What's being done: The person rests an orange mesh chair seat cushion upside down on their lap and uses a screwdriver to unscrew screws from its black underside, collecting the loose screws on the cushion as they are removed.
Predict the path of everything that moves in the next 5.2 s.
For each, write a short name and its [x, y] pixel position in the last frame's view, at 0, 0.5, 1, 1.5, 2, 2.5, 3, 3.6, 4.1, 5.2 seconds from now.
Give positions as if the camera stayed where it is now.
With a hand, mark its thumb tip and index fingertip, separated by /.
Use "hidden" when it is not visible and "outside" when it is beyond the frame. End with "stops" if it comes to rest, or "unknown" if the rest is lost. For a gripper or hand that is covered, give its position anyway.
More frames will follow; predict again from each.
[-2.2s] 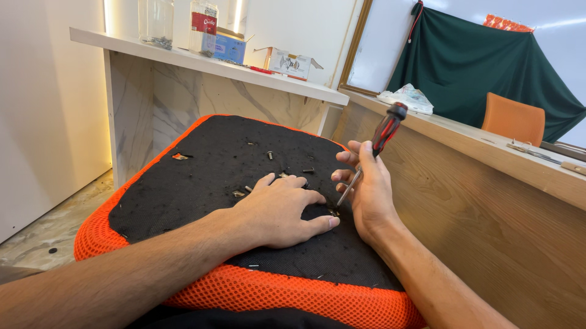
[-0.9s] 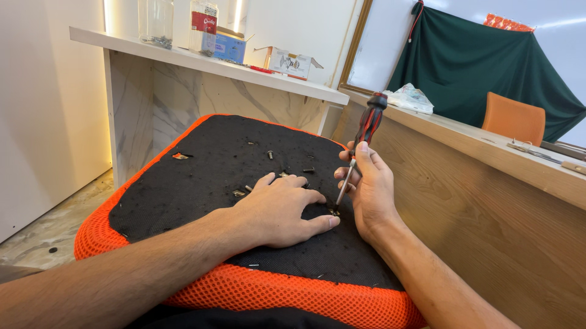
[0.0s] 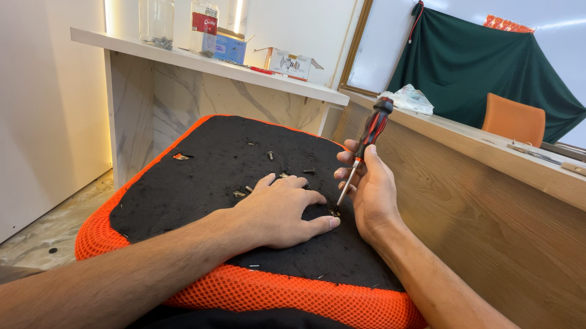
right hand: [372, 146]/[349, 145] [374, 145]/[351, 146] [373, 145]/[349, 145] [370, 145]/[348, 145] [372, 147]/[349, 146] [372, 147]/[350, 147] [371, 146]/[349, 147] [355, 148]/[344, 157] [367, 150]/[345, 151] [357, 148]/[348, 156]

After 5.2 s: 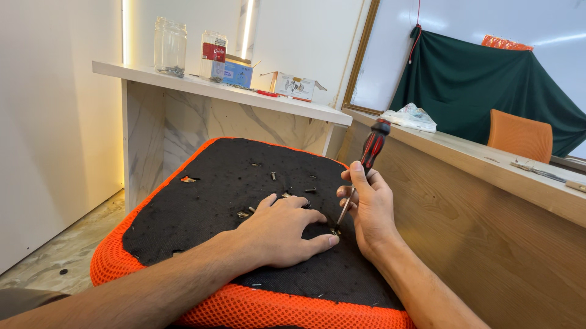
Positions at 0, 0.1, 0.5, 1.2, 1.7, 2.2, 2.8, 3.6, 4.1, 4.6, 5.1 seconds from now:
red and black screwdriver: [364, 165] [375, 172] [362, 166] [371, 171] [375, 173] [369, 170] [374, 177] [382, 193] stops
left hand: [334, 244]/[319, 225] [334, 243]/[319, 225] [333, 244]/[319, 225] [334, 246]/[320, 226] [335, 245]/[320, 225] [335, 246]/[320, 227] [343, 261]/[330, 230] [324, 235]/[309, 208] [277, 220]/[274, 198] [248, 225]/[245, 212] [247, 216]/[245, 215]
right hand: [359, 164]/[351, 172] [358, 165]/[354, 169] [358, 163]/[349, 170] [372, 168]/[351, 167] [379, 169]/[355, 168] [360, 170]/[352, 177] [377, 175]/[360, 173] [391, 184]/[373, 184] stops

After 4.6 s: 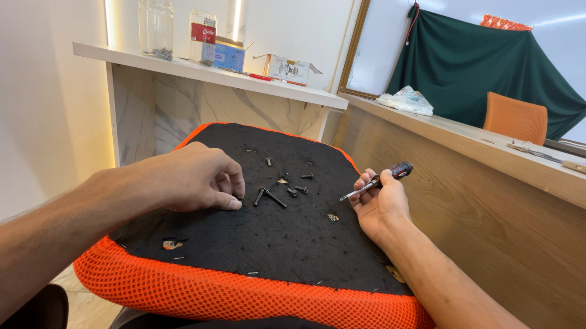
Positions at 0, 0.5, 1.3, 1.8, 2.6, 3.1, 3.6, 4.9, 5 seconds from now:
red and black screwdriver: [378, 181] [377, 181] [377, 181] [378, 181] [271, 127] [292, 126] [291, 127] [275, 133] [276, 135]
left hand: [239, 211]/[236, 198] [237, 201]/[237, 201] [232, 193]/[232, 190] [248, 201]/[241, 197] [242, 205]/[229, 199] [242, 202]/[239, 197] [246, 203]/[241, 199] [232, 197]/[242, 192] [233, 195]/[241, 186]
right hand: [388, 171]/[369, 172] [386, 172]/[368, 172] [386, 173]/[368, 174] [387, 172]/[368, 174] [265, 128]/[250, 127] [286, 126]/[273, 123] [284, 127]/[270, 125] [273, 132]/[257, 131] [276, 134]/[261, 133]

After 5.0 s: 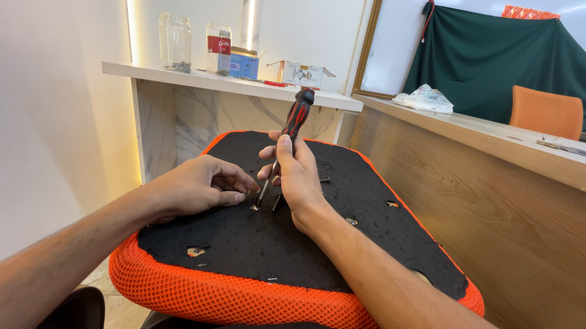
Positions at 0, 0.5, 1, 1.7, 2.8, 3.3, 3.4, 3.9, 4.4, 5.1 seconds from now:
red and black screwdriver: [287, 139] [282, 137] [286, 140] [296, 141] [298, 143] [298, 142] [297, 141] [299, 145] [293, 140] [299, 143]
left hand: [246, 200]/[254, 190] [265, 193]/[262, 191] [269, 198]/[263, 198] [241, 186]/[245, 177] [256, 198]/[258, 187] [249, 193]/[258, 187] [249, 193]/[258, 187] [249, 192]/[258, 187] [249, 193]/[258, 186] [254, 201]/[260, 187]
right hand: [286, 138]/[271, 138] [269, 137]/[267, 145] [277, 134]/[269, 142] [293, 134]/[276, 130] [293, 133]/[275, 139] [283, 133]/[271, 141] [296, 133]/[274, 135] [282, 134]/[273, 141] [284, 134]/[273, 143] [295, 133]/[276, 138]

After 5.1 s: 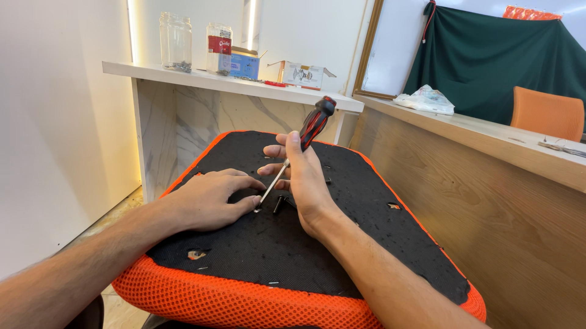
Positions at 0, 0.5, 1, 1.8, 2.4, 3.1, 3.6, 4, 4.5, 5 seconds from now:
red and black screwdriver: [301, 144] [283, 135] [281, 138] [265, 132] [281, 140] [282, 140] [295, 141] stops
left hand: [256, 202]/[262, 189] [256, 202]/[262, 189] [256, 202]/[261, 191] [252, 204]/[262, 190] [266, 196]/[261, 196] [263, 206]/[257, 202] [262, 212]/[259, 202] stops
right hand: [298, 134]/[279, 140] [275, 138]/[267, 140] [289, 114]/[275, 113] [260, 120]/[265, 120] [267, 122]/[261, 130] [294, 118]/[265, 124] [294, 123]/[282, 129] [282, 122]/[277, 128] [288, 120]/[278, 129] [293, 124]/[280, 132]

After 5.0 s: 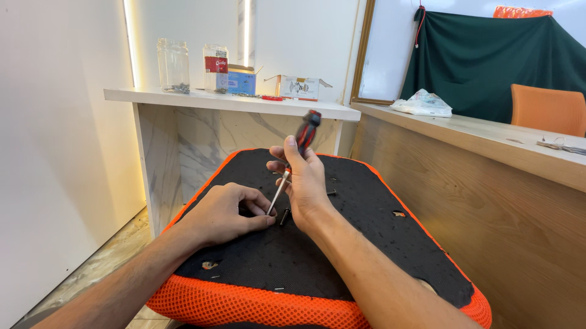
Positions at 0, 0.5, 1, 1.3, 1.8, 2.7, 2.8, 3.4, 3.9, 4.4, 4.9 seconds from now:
red and black screwdriver: [297, 155] [290, 153] [294, 153] [285, 157] stops
left hand: [270, 224]/[269, 216] [269, 223]/[269, 218] [261, 209]/[262, 191] [264, 215]/[263, 203] [264, 211]/[255, 201] stops
right hand: [294, 138]/[283, 146] [285, 137]/[277, 148] [291, 139]/[280, 147] [297, 143]/[279, 143] [297, 141]/[276, 140] [297, 138]/[274, 145] [292, 140]/[270, 141] [292, 140]/[278, 143] [290, 138]/[272, 140] [295, 139]/[276, 139] [292, 139]/[271, 142]

